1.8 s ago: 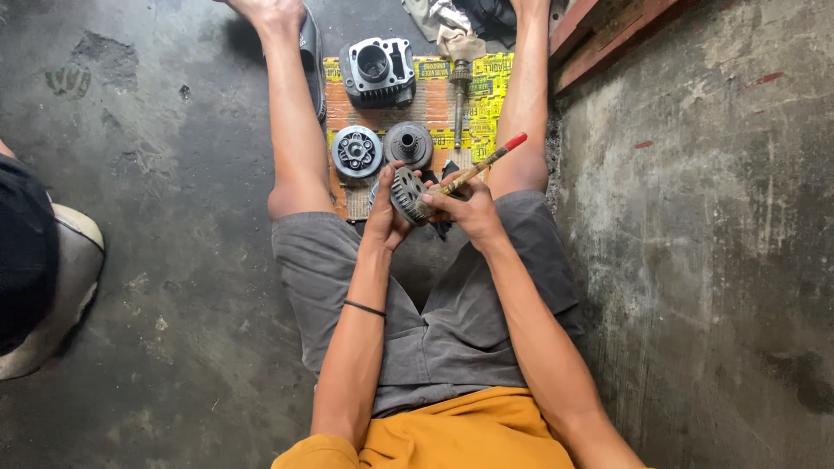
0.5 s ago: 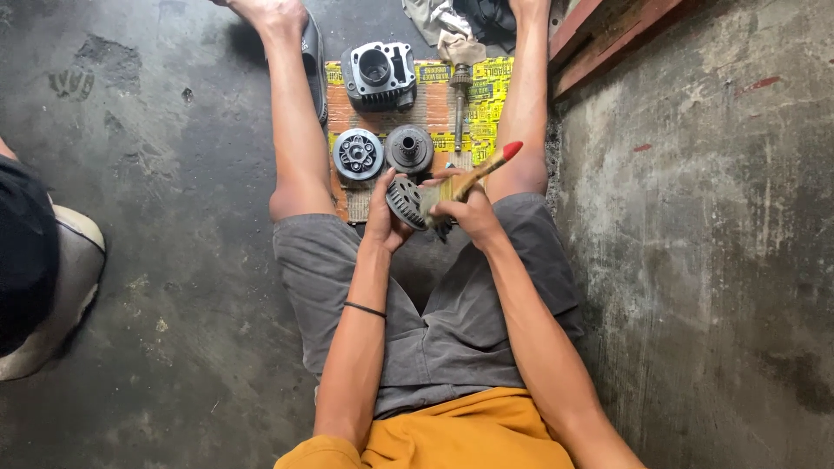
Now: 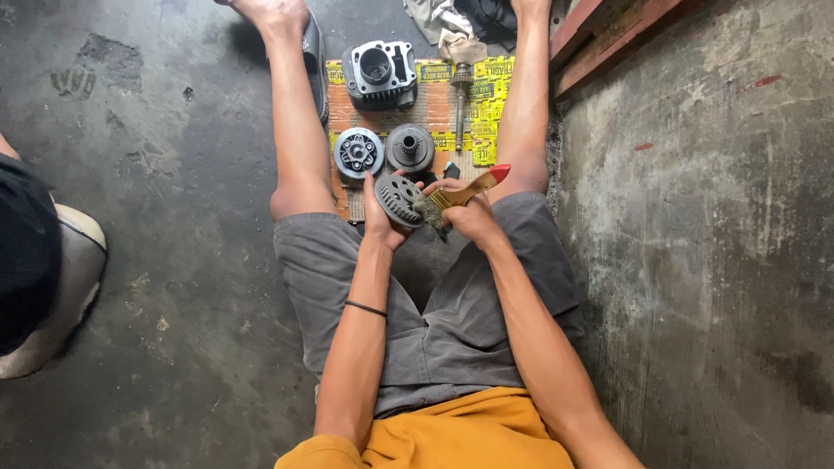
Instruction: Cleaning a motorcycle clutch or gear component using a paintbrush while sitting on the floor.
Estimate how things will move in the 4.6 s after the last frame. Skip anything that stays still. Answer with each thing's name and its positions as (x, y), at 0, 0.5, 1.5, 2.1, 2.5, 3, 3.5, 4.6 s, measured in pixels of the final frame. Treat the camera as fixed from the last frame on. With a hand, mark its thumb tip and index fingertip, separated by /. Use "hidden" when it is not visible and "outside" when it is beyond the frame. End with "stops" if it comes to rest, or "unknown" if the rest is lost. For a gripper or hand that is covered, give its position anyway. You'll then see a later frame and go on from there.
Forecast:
round grey metal clutch hub: (400, 201) (399, 198) (405, 192) (410, 190) (404, 190) (410, 181) (415, 188) (406, 183)
wooden paintbrush with red tip: (465, 193) (434, 215) (456, 180) (461, 175) (466, 178) (469, 193) (466, 198) (479, 171)
left hand: (364, 170)/(398, 169) (374, 172)/(399, 177) (394, 161)/(411, 155) (391, 156)/(417, 156) (376, 162)/(400, 163) (389, 158)/(402, 152) (409, 161)/(407, 160) (378, 152)/(389, 168)
right hand: (441, 226)/(421, 192) (419, 229)/(396, 210) (420, 194)/(418, 172) (420, 182)/(435, 174) (417, 186)/(434, 177) (419, 186)/(423, 174) (421, 187)/(426, 166) (441, 172)/(459, 161)

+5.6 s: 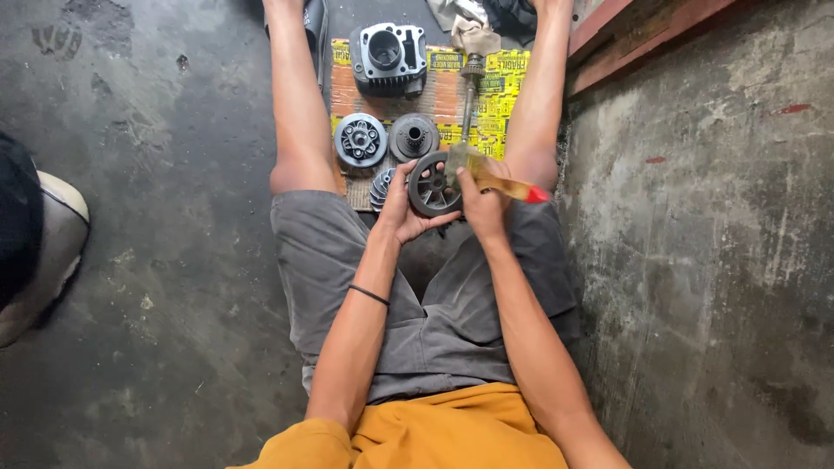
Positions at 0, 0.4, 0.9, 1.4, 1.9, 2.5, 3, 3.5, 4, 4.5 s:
round grey metal clutch hub: (435, 184) (426, 180) (415, 174) (413, 176) (416, 176) (409, 183) (408, 176) (411, 178) stops
wooden paintbrush with red tip: (495, 182) (460, 188) (459, 184) (463, 177) (469, 168) (454, 173) (461, 173) (469, 171) (468, 173) (462, 175)
left hand: (414, 158)/(441, 163) (402, 155)/(426, 159) (390, 149)/(413, 150) (389, 149)/(414, 152) (394, 148)/(415, 152) (387, 148)/(406, 157) (385, 149)/(399, 155) (390, 147)/(413, 156) (401, 153)/(415, 157) (397, 153)/(412, 157)
right hand: (457, 168)/(469, 168) (431, 201)/(438, 191) (433, 198)/(440, 188) (425, 181)/(439, 172) (430, 170)/(440, 168) (423, 194)/(430, 191) (425, 185)/(432, 183) (431, 181)/(442, 179) (432, 179)/(439, 184) (420, 187)/(432, 182)

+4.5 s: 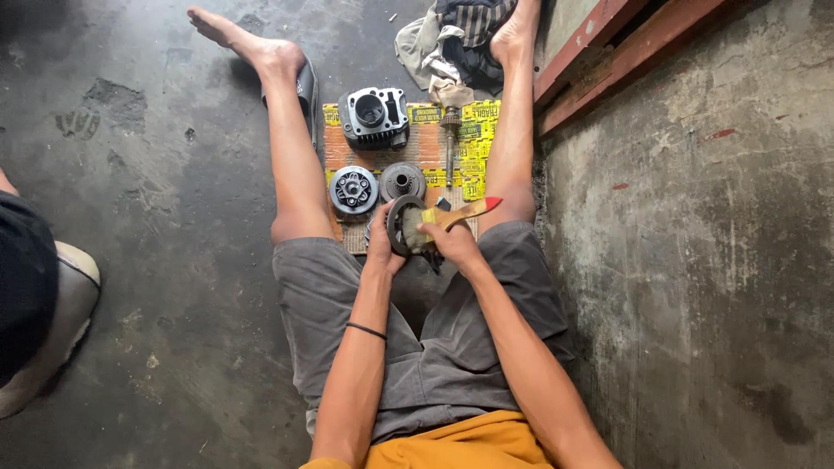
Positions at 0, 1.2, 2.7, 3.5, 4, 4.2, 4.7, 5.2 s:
wooden paintbrush with red tip: (452, 216) (465, 211) (451, 214) (470, 207) (469, 212) (467, 209) (458, 212) (457, 215)
left hand: (391, 199)/(404, 202) (392, 199)/(408, 201) (387, 194)/(408, 197) (390, 197)/(404, 197) (402, 201)/(419, 195) (403, 211)/(422, 191) (394, 205)/(415, 188) (395, 198)/(411, 192)
right hand: (413, 229)/(424, 224) (427, 218)/(436, 211) (418, 227)/(426, 227) (432, 209)/(443, 208) (436, 213)/(446, 215) (438, 214)/(448, 217) (424, 224)/(434, 218) (420, 225)/(430, 219)

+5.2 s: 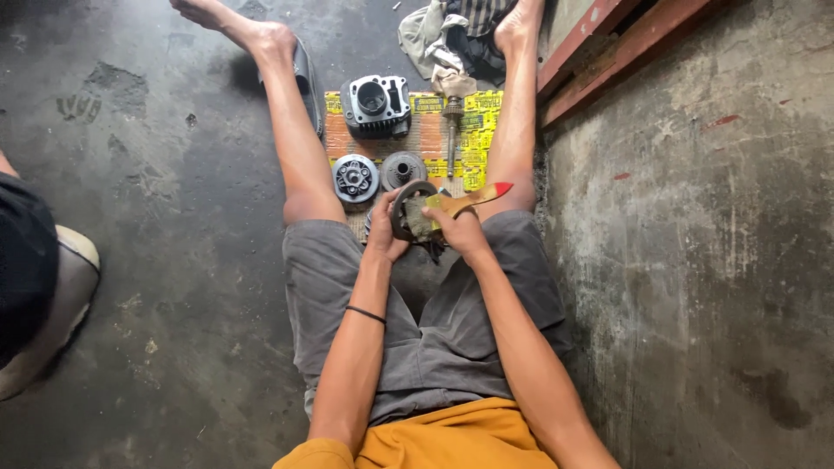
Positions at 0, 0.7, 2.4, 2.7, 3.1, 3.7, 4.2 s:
round grey metal clutch hub: (416, 211) (406, 209) (428, 198) (430, 196) (430, 196) (432, 202) (431, 203)
left hand: (396, 187)/(412, 181) (388, 183)/(405, 185) (190, 10)/(177, 4) (192, 13)/(183, 8) (194, 15)/(181, 6) (200, 11)/(180, 7) (219, 3)/(178, 3)
right hand: (421, 214)/(431, 208) (423, 219)/(434, 218) (444, 201)/(433, 192) stops

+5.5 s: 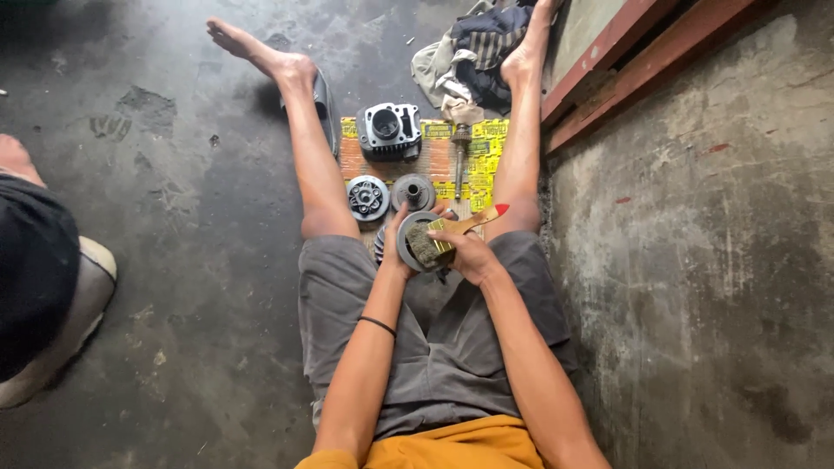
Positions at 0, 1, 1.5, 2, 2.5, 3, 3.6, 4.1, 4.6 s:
left hand: (401, 202)/(437, 204) (402, 208)/(424, 205) (403, 210)/(424, 204) (403, 209)/(418, 208) (402, 207)/(416, 209) stops
right hand: (430, 235)/(437, 221) (435, 229)/(446, 244) (436, 224)/(454, 242) (444, 219)/(459, 241) (441, 219)/(458, 241) (436, 229)/(446, 230) (428, 232)/(440, 229) (427, 219)/(444, 236) (425, 213)/(446, 242)

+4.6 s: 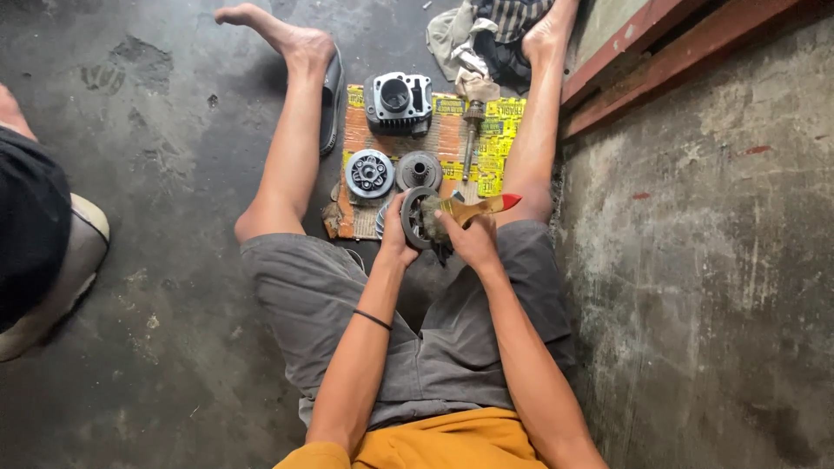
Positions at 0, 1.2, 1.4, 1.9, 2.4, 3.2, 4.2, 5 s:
left hand: (406, 187)/(422, 194) (410, 193)/(419, 204) (418, 191)/(428, 203) (411, 188)/(422, 200) (420, 182)/(439, 194) (409, 182)/(432, 189) (409, 182)/(435, 191) (408, 191)/(427, 196)
right hand: (436, 203)/(457, 235) (435, 225)/(446, 227) (449, 204)/(459, 225) (444, 211)/(455, 227) (443, 213)/(461, 209) (446, 207)/(462, 208) (442, 210)/(456, 229) (437, 214)/(453, 232)

